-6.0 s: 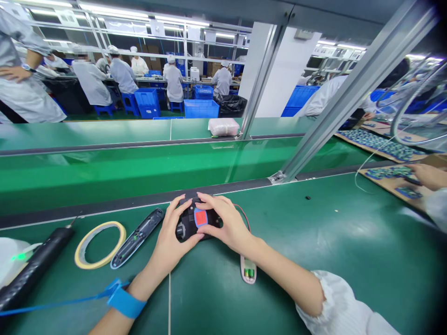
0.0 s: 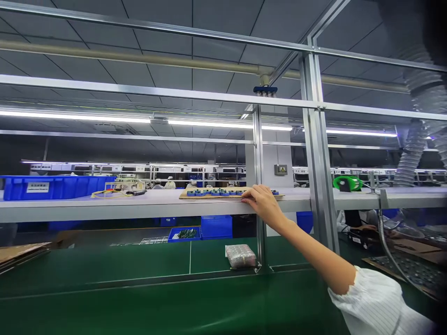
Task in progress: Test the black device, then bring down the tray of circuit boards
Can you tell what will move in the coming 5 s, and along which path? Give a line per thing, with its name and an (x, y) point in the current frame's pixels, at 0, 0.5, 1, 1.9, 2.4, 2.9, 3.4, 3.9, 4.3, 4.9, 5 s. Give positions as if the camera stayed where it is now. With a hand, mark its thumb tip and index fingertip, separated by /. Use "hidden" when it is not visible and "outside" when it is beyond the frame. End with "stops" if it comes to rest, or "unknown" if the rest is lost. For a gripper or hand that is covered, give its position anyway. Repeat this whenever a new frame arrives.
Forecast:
cardboard tray of circuit boards: (227, 194) (237, 198) (230, 197) (220, 202) (207, 275) outside outside outside outside outside outside
right hand: (243, 194)/(244, 198) (260, 200)/(259, 199) (270, 204)/(257, 198) (262, 202)/(252, 192) unknown

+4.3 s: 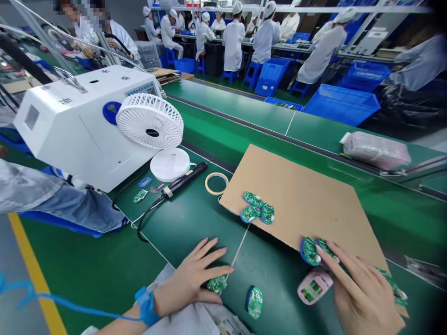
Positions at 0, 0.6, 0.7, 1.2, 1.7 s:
cardboard tray of circuit boards: (304, 214) (366, 299) (360, 321) (367, 320) (359, 320)
small green circuit board with blue frame: (217, 284) (229, 251) (236, 262) (259, 297) (257, 272)
small green circuit board with blue frame: (255, 301) (255, 301) (255, 301) (256, 285) (257, 269)
left hand: (220, 305)/(230, 269) (227, 247)/(228, 247) (233, 256)/(238, 256) (249, 289)/(257, 278) (255, 268)/(255, 253)
right hand: (337, 268)/(325, 249) outside outside outside outside

